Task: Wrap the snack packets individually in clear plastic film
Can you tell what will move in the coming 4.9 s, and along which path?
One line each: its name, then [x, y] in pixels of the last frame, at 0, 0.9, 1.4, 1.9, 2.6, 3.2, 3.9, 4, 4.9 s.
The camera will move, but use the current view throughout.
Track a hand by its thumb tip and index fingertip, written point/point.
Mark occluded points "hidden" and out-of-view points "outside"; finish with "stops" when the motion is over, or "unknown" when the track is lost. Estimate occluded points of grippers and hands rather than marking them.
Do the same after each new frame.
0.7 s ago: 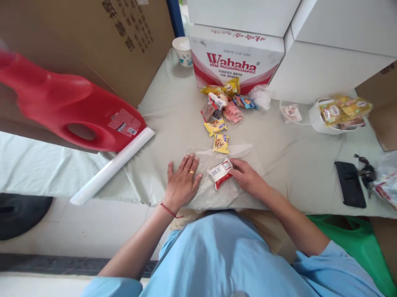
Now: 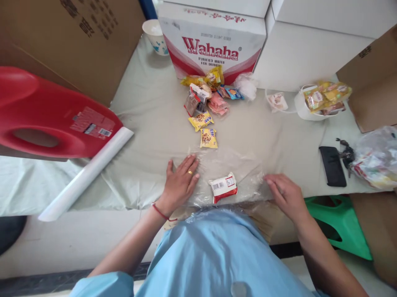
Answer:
red and white snack packet: [223, 187] [223, 187] [223, 187] [226, 185] [224, 167] stops
clear plastic film sheet: [226, 180] [223, 178] [223, 178] [223, 178] [222, 171] [224, 169] [222, 158] stops
small yellow snack packet: [208, 138] [209, 140] [211, 114] [214, 118] stops
small yellow snack packet: [201, 120] [201, 120] [198, 109] stops
brown snack packet with red edges: [192, 104] [192, 104] [175, 97] [174, 111] stops
left hand: [197, 174]/[201, 162] [201, 169]/[203, 154] [201, 169]/[203, 153] [202, 168]/[204, 152] [192, 166]/[193, 149] [187, 194]/[194, 192] [187, 171]/[191, 168] [208, 180]/[216, 177] [221, 177]/[228, 170]
right hand: [268, 182]/[261, 179] [208, 132]/[216, 127] [210, 118]/[212, 103] [230, 191]/[223, 179] [228, 172]/[223, 159] [255, 196]/[247, 193] [255, 163]/[251, 163] [255, 163]/[251, 162] [251, 159]/[248, 161]

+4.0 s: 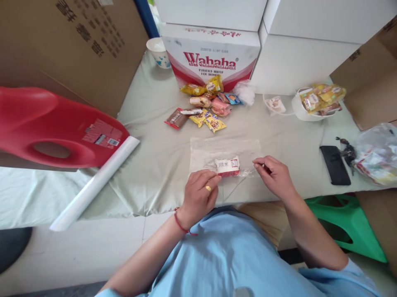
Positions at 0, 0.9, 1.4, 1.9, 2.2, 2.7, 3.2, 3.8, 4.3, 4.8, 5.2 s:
clear plastic film sheet: [225, 160] [223, 160] [225, 160] [222, 160] [225, 159] [227, 170] [225, 175] [225, 175] [227, 171] [227, 168] [227, 160]
left hand: [213, 183]/[220, 180] [225, 180]/[231, 173] [224, 179]/[231, 173] [221, 180]/[229, 174] [218, 175]/[225, 159] [217, 206]/[216, 202] [211, 164]/[218, 159] [220, 179]/[232, 174] [205, 202]/[209, 192] [202, 188]/[202, 189] [193, 162]/[193, 165]
right hand: [257, 164]/[253, 163] [253, 160]/[250, 163] [254, 155]/[253, 154] [240, 158]/[231, 147] [241, 158]/[236, 158] unknown

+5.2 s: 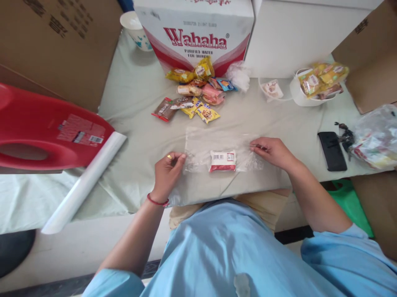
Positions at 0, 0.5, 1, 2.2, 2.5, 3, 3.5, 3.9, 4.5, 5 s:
red and white snack packet: [223, 161] [223, 161] [223, 161] [221, 161] [221, 162] [223, 163] [224, 159] [219, 156] [220, 151] [217, 163]
clear plastic film sheet: [222, 152] [222, 152] [225, 152] [222, 159] [222, 159] [232, 160] [231, 160] [219, 156] [219, 150] [217, 163]
left hand: [186, 157]/[186, 160] [179, 168]/[186, 157] [220, 161]/[224, 156] [190, 152]/[193, 151] [187, 144]/[190, 141] [218, 162]/[222, 160] [228, 172]/[232, 160] [225, 177]/[228, 167] [199, 178]/[203, 175] [222, 164]/[216, 162]
right hand: [252, 148]/[249, 148] [253, 136]/[249, 133] [223, 136]/[222, 134] [225, 168]/[212, 170] [223, 170]/[212, 170] [227, 177]/[218, 174] [247, 160]/[248, 154] [217, 152]/[215, 154] [222, 155]/[217, 152] [224, 161]/[220, 157]

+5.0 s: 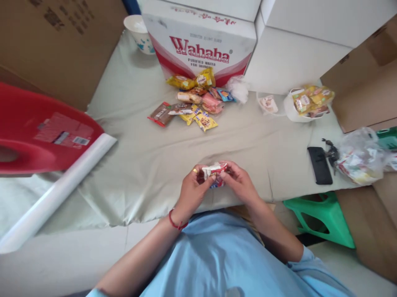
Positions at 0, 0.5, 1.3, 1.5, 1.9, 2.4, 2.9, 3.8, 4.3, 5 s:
red and white snack packet: [214, 173] [238, 141] [263, 106] stops
clear plastic film sheet: [214, 173] [238, 141] [263, 106] stops
clear plastic film sheet: hidden hidden hidden hidden hidden [240, 94] [245, 120] [210, 176] stops
folded white plastic film: hidden hidden hidden hidden hidden [240, 94] [242, 120] [241, 120] [238, 114] [238, 114]
left hand: [219, 175]/[213, 171] [166, 183]/[160, 177] [166, 188]/[168, 182] [166, 188]/[168, 183] [166, 189]/[169, 183] [166, 190]/[171, 184] [165, 190]/[169, 186] [205, 179]/[208, 176] [209, 179]/[205, 175] [191, 172]/[192, 183]

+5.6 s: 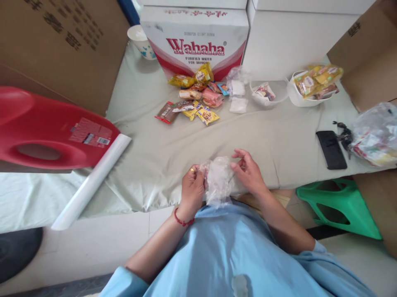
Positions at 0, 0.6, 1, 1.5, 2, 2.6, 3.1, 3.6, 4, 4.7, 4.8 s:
clear plastic film sheet: [218, 179] [221, 175] [225, 175] [228, 172] [218, 166] [216, 165] [226, 157] [217, 164] stops
pink snack packet: [213, 96] [213, 96] [213, 96] [213, 96] [213, 96] [213, 96] [213, 96] [222, 92] [220, 156] [229, 156] [234, 153]
right hand: [230, 165]/[231, 157] [253, 161]/[254, 162] [254, 169]/[255, 157] [240, 145]/[243, 148] [231, 135]/[235, 137] [235, 180]/[229, 164] [243, 126]/[239, 125] [228, 91]/[228, 93] [235, 154]/[227, 154] [229, 161]/[222, 152] [234, 157]/[228, 148]

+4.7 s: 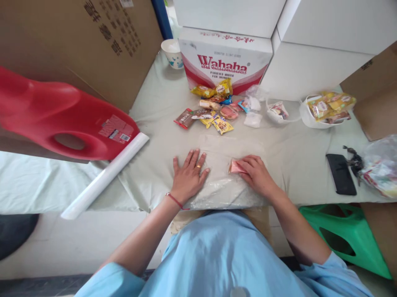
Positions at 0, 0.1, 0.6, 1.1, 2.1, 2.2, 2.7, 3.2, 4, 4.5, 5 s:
clear plastic film sheet: [227, 173] [227, 173] [227, 173] [227, 173] [227, 173] [227, 173] [227, 173] [227, 173] [229, 160] [225, 160] [231, 158]
pink snack packet: [239, 167] [245, 164] [226, 166] [226, 168] [226, 168] [226, 168] [226, 168] [226, 168] [226, 168] [226, 168] hidden
pink snack packet: [230, 111] [230, 111] [230, 111] [230, 112] [223, 165] [224, 163] [224, 165] [231, 165] [231, 165] [231, 165] hidden
left hand: [207, 169]/[207, 153] [207, 169]/[207, 153] [207, 169]/[207, 154] [207, 169]/[206, 154] [207, 169]/[206, 154] [207, 169]/[206, 154] [207, 169]/[206, 154] [188, 199]/[200, 182] [201, 153]/[196, 155] [198, 150]/[196, 151] [221, 175]/[233, 169]
right hand: [239, 172]/[233, 161] [245, 169]/[240, 158] [226, 169]/[221, 159] [235, 117]/[231, 114] [221, 172]/[218, 159] [220, 171]/[217, 158] [226, 172]/[218, 159] [249, 206]/[247, 190] [256, 160]/[257, 165] [231, 163]/[225, 162] [225, 164]/[219, 162]

